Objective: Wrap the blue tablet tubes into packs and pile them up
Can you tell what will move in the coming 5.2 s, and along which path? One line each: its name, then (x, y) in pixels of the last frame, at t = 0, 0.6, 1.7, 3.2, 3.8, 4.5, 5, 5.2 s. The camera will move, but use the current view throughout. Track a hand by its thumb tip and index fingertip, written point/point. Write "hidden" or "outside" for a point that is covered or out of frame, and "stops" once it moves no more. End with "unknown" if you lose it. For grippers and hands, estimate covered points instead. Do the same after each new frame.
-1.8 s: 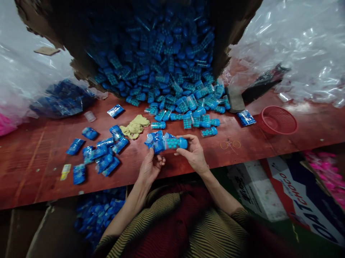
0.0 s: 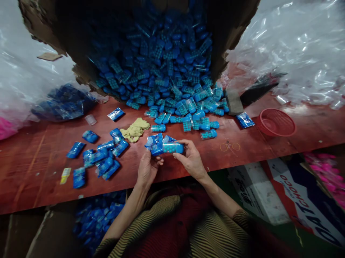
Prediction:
blue tablet tube: (172, 148) (173, 148) (172, 150) (173, 150) (172, 151) (166, 153) (165, 157) (165, 158)
blue printed wrapper sleeve: (157, 149) (158, 149) (158, 152) (159, 151) (160, 152) (163, 153) (164, 155) (164, 155)
left hand: (150, 148)/(155, 148) (151, 148)/(156, 149) (152, 148)/(157, 151) (153, 148)/(158, 152) (153, 148)/(158, 151) (161, 150)/(161, 148) (163, 152)/(166, 150) (164, 153)/(166, 148)
right hand: (174, 153)/(177, 143) (174, 154)/(176, 143) (174, 156)/(178, 144) (174, 155)/(178, 144) (174, 156)/(177, 146) (170, 157)/(169, 150) (166, 167)/(164, 145) (167, 168)/(162, 143)

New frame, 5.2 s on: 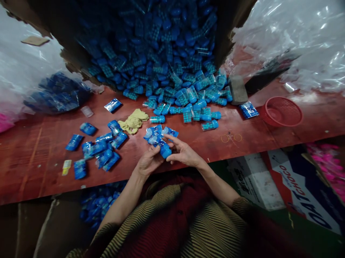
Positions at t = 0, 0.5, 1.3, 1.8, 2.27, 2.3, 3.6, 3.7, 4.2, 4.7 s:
left hand: (163, 145)/(165, 140) (165, 146)/(167, 144) (166, 146)/(172, 146) (166, 146)/(171, 150) (167, 147)/(172, 151) (168, 147)/(173, 150) (164, 146)/(167, 146) (164, 146)/(166, 147) (162, 144)/(164, 148) (165, 145)/(167, 146)
right hand: (166, 160)/(161, 135) (168, 158)/(161, 138) (168, 155)/(162, 137) (168, 156)/(162, 140) (168, 156)/(162, 141) (168, 156)/(162, 141) (171, 148)/(166, 149) (171, 149)/(166, 150) (171, 154)/(170, 155) (164, 152)/(165, 148)

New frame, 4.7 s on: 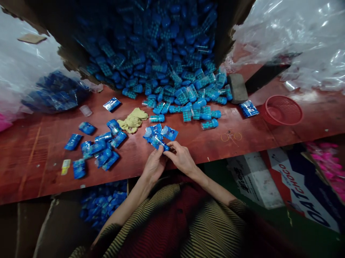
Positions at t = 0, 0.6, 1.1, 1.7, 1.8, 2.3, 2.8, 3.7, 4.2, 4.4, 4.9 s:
blue tablet tube: (161, 145) (160, 145) (159, 148) (161, 152) (160, 151) (160, 155) (164, 155) (162, 157) (162, 157) (161, 158) (159, 156)
blue printed wrapper sleeve: (160, 145) (159, 145) (159, 147) (161, 152) (160, 151) (160, 155) (164, 155) (162, 157) (162, 157) (161, 158) (159, 156)
left hand: (164, 144)/(167, 146) (163, 144)/(164, 141) (162, 144)/(163, 144) (158, 146)/(158, 149) (157, 146)/(157, 149) (158, 151)/(154, 146) (154, 150)/(154, 150) (158, 151)/(154, 151) (160, 151)/(156, 149) (159, 150)/(154, 144) (159, 151)/(157, 153)
right hand: (164, 152)/(164, 147) (163, 153)/(163, 144) (163, 155)/(163, 144) (166, 154)/(165, 150) (168, 153)/(166, 151) (167, 158)/(166, 152) (166, 162)/(166, 151) (165, 161)/(165, 153) (167, 158)/(166, 152) (164, 161)/(164, 153) (162, 162)/(162, 153)

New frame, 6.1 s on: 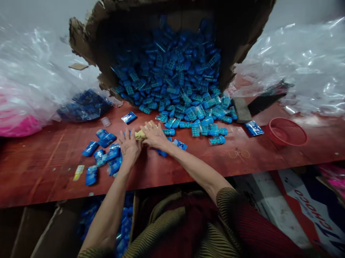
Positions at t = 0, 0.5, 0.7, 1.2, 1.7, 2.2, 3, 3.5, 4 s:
blue printed wrapper sleeve: (181, 145) (181, 145) (180, 145) (182, 146) (171, 152) (168, 157) (162, 153) (164, 152) (165, 149)
yellow cloth: (141, 134) (145, 140) (150, 135) stops
left hand: (140, 139)/(134, 130) (141, 148)/(136, 140) (157, 146)/(150, 137) (168, 156)/(165, 149) (176, 154)/(173, 153) (172, 155)/(169, 155) (165, 151)/(161, 155) (168, 150)/(166, 153) (168, 147)/(167, 150)
right hand: (144, 141)/(143, 128) (148, 139)/(148, 136) (175, 142)/(178, 137) (186, 147)/(188, 146) (177, 156)/(177, 150) (172, 153)/(172, 157) (173, 151)/(172, 145) (169, 149)/(172, 155) (170, 146)/(175, 153)

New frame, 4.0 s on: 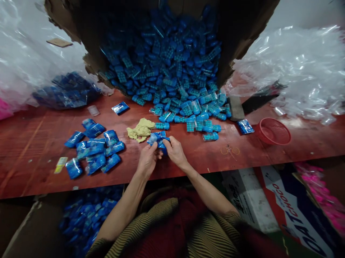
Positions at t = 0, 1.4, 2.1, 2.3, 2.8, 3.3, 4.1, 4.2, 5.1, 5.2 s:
blue tablet tube: (162, 125) (174, 147) (172, 151) (172, 150) (171, 151) (168, 154) stops
blue printed wrapper sleeve: (157, 143) (159, 149) (156, 150) (157, 150) (156, 150) (160, 151) (163, 149) (163, 149) (165, 151) (165, 151)
left hand: (160, 141)/(160, 144) (155, 147)/(156, 152) (152, 146)/(154, 151) (153, 147)/(154, 151) (153, 148)/(155, 150) (159, 150)/(160, 150) (166, 152)/(169, 149) (168, 152)/(170, 149) (171, 154)/(173, 150) (171, 154)/(173, 149)
right hand: (163, 140)/(167, 147) (172, 150)/(168, 145) (172, 154)/(167, 147) (172, 154)/(168, 147) (171, 156)/(167, 147) (168, 158)/(164, 150) (172, 164)/(166, 142) (173, 163)/(167, 142) (174, 157)/(170, 141) (174, 155)/(171, 141)

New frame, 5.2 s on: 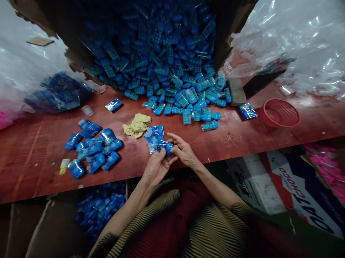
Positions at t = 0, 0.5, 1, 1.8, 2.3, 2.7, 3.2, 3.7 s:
blue tablet tube: (165, 148) (137, 141) (109, 134) stops
blue printed wrapper sleeve: (160, 145) (134, 139) (109, 134) stops
blue printed wrapper sleeve: (153, 147) (153, 147) (152, 146) (153, 139) (152, 145) (155, 141) stops
left hand: (167, 147)/(169, 143) (98, 144)/(113, 137) (141, 143)/(136, 136) (157, 142)/(153, 140) (160, 140)/(157, 142) (161, 136)/(158, 136) stops
right hand: (169, 149)/(166, 134) (166, 146)/(163, 139) (160, 143)/(160, 141) (163, 142)/(162, 134) (159, 139)/(160, 142) (161, 135)/(163, 141) stops

